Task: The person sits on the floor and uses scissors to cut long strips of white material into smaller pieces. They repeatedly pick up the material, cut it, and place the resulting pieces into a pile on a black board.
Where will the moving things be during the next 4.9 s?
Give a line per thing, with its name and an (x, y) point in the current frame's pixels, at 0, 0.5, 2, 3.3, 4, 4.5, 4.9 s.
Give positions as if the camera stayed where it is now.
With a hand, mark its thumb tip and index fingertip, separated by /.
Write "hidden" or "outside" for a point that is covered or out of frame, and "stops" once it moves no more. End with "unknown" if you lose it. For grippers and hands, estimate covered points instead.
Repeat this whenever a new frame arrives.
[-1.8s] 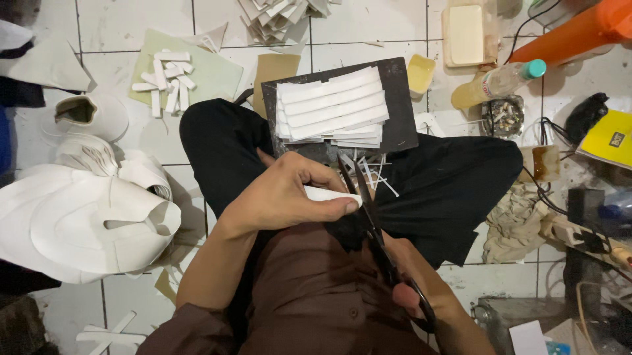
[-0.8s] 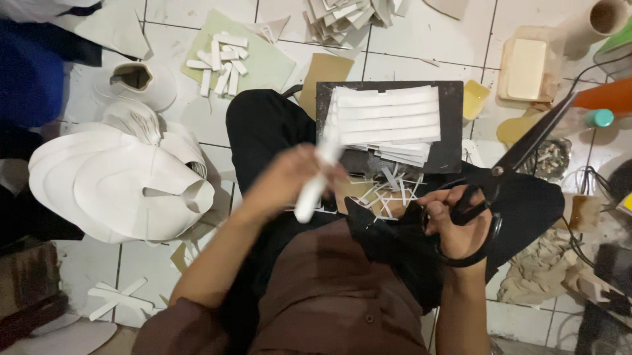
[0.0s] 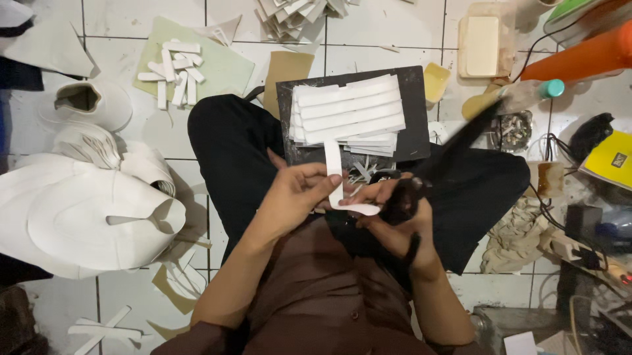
large black scissors: (423, 181) (436, 184) (435, 175) (425, 122) (488, 172) (520, 172) (380, 235)
narrow white strip: (336, 192) (356, 204) (188, 66) stops
white sheet of joined strips: (349, 106) (349, 106) (349, 106) (309, 139) (381, 161) (408, 146) (402, 88)
left hand: (344, 183)/(348, 181) (358, 194)/(366, 193) (247, 93)/(227, 73) (301, 77)/(303, 85) (366, 230)/(368, 174) (374, 220)/(378, 182) (372, 181)/(374, 133)
right hand: (353, 218)/(376, 203) (365, 221)/(390, 212) (403, 195)/(412, 201) (392, 141)/(418, 145) (399, 205)/(434, 202) (428, 196)/(454, 183) (374, 282)/(360, 242)

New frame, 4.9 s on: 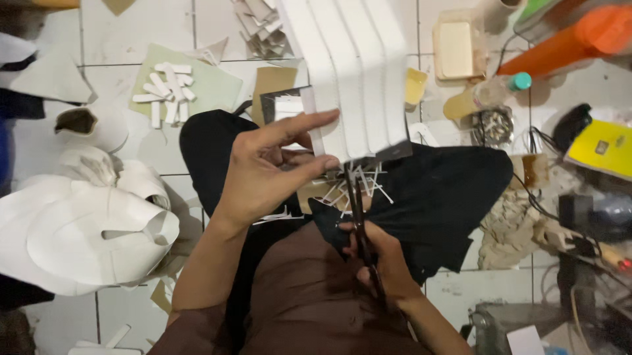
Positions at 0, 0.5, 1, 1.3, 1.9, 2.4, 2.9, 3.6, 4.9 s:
large black scissors: (359, 225) (368, 213) (373, 215) (373, 218) (373, 222) (373, 224) (372, 222) (371, 219) (372, 208)
white sheet of joined strips: (355, 79) (380, 95) (382, 93) (381, 97) (381, 118) (387, 131) (385, 141) (382, 142) (396, 154)
left hand: (336, 167)/(331, 121) (357, 186)/(355, 147) (362, 192)/(362, 147) (360, 192)/(357, 139) (359, 197)/(355, 146) (361, 209)/(355, 155) (354, 184)/(352, 142) (355, 191)/(350, 141) (354, 195)/(350, 141)
right hand: (354, 269)/(342, 234) (356, 245)/(349, 243) (393, 277)/(364, 255) (391, 283)/(368, 263) (390, 285)/(362, 265) (390, 289)/(361, 265) (370, 258)/(352, 264) (378, 282)/(337, 254) (368, 216)/(360, 239)

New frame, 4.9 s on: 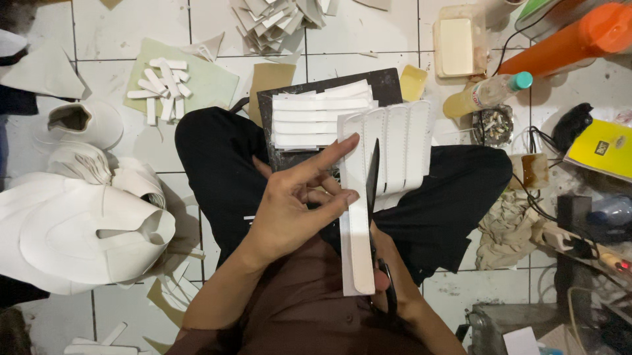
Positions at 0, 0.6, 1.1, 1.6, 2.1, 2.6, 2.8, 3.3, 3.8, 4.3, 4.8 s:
large black scissors: (371, 212) (367, 219) (381, 217) (374, 216) (371, 217) (374, 216) (374, 217) (372, 231) (381, 226) (363, 210) (367, 225)
white sheet of joined strips: (397, 163) (392, 176) (409, 181) (364, 161) stops
narrow white strip: (355, 209) (350, 218) (366, 231) (357, 235) (346, 194) (339, 201) (335, 201) (329, 202) (337, 166) (297, 133) (331, 127)
left hand: (353, 202)/(350, 146) (352, 192)/(344, 136) (368, 213)/(366, 159) (365, 217)/(366, 168) (365, 192)/(367, 195) (360, 202)/(358, 209) (358, 206)/(357, 208) (350, 210)/(349, 213) (334, 130)/(309, 95) (359, 190)/(340, 157) (357, 198)/(356, 148)
right hand: (367, 220)/(358, 243) (376, 294)/(333, 250) (380, 283)/(346, 233) (371, 262)/(349, 246) (364, 221)/(354, 230) (352, 258)/(350, 241) (403, 292)/(358, 256) (406, 302)/(371, 275) (416, 288)/(373, 284) (376, 275)/(337, 234) (393, 293)/(356, 273)

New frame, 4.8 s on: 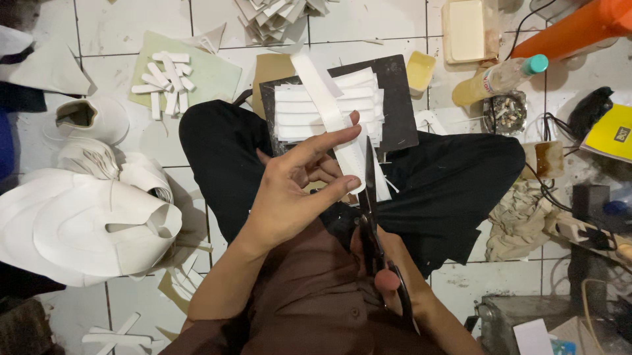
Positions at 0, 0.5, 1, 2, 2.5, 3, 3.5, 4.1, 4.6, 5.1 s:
large black scissors: (370, 217) (364, 221) (366, 220) (371, 218) (371, 212) (375, 216) (376, 218) (384, 216) (379, 219) (378, 214)
narrow white strip: (331, 116) (329, 125) (337, 120) (341, 153) (352, 182) (356, 191) (356, 204) (367, 220) (361, 220) (341, 216)
left hand: (359, 189)/(357, 138) (343, 166)/(334, 112) (352, 192)/(348, 131) (353, 193)/(338, 112) (355, 201)/(353, 129) (361, 209)/(358, 131) (355, 195)/(338, 134) (365, 217)/(357, 158) (361, 208)/(344, 157) (367, 188)/(360, 199)
right hand: (396, 286)/(360, 266) (393, 298)/(365, 274) (385, 293)/(362, 276) (387, 295)/(362, 275) (389, 290)/(355, 259) (395, 296)/(357, 262) (377, 296)/(350, 259) (390, 295)/(364, 254) (385, 297)/(349, 241) (379, 274)/(369, 263)

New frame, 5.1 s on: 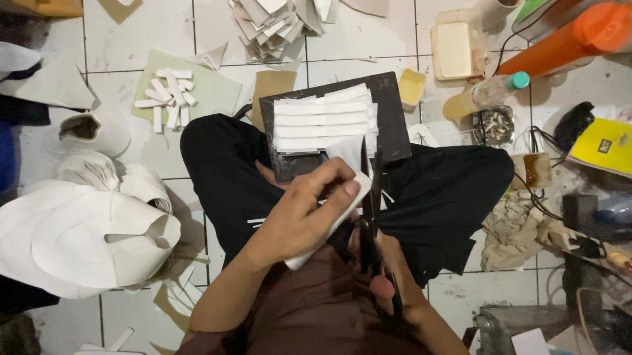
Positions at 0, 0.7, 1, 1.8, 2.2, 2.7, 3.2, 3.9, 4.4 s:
large black scissors: (370, 219) (370, 220) (369, 226) (387, 238) (426, 111) (375, 143) (352, 138) (371, 164) (373, 177)
narrow white strip: (334, 219) (331, 204) (326, 202) (311, 201) (328, 198) (184, 148) (282, 178) (317, 192) (325, 208)
left hand: (357, 192)/(352, 203) (358, 203)/(356, 202) (353, 204)/(352, 206) (325, 204)/(308, 200) (326, 213)/(344, 202) (192, 160)/(198, 154) (270, 195)/(274, 190) (318, 196)/(318, 173) (321, 209)/(323, 203)
right hand: (372, 277)/(363, 268) (398, 292)/(362, 268) (403, 295)/(367, 275) (388, 280)/(385, 265) (359, 172)/(383, 158) (361, 185)/(358, 191) (317, 181)/(333, 175) (336, 207)/(355, 189) (341, 210)/(361, 199)

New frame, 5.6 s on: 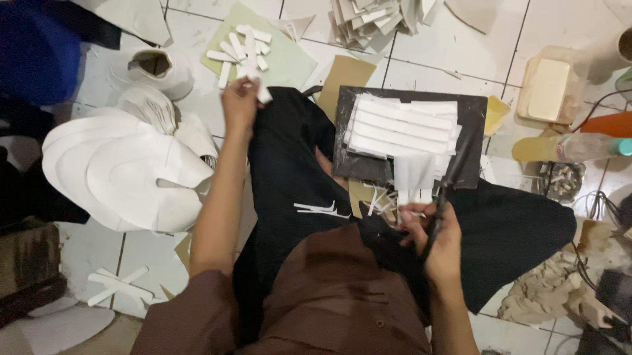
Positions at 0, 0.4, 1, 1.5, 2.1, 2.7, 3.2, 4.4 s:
large black scissors: (444, 189) (470, 208) (453, 189) (520, 228) (514, 216) (487, 231) (496, 229) (426, 251)
white sheet of joined strips: (415, 185) (415, 185) (415, 188) (447, 228) (451, 224) (428, 220) (428, 201) (447, 118)
narrow white strip: (257, 84) (234, 50) (268, 57) stops
left hand: (261, 82)/(257, 81) (223, 48)/(217, 58) (392, 170)/(407, 159) (409, 163)/(417, 156) (435, 226)/(451, 241) (424, 210)/(421, 200) (423, 191)/(419, 187) (418, 193)/(428, 141)
right hand: (405, 218)/(424, 217) (432, 231)/(448, 235) (418, 214)/(447, 215) (450, 244)/(479, 243) (461, 261)/(472, 239) (423, 256)/(454, 250) (425, 258)/(458, 251) (421, 296)/(401, 254)

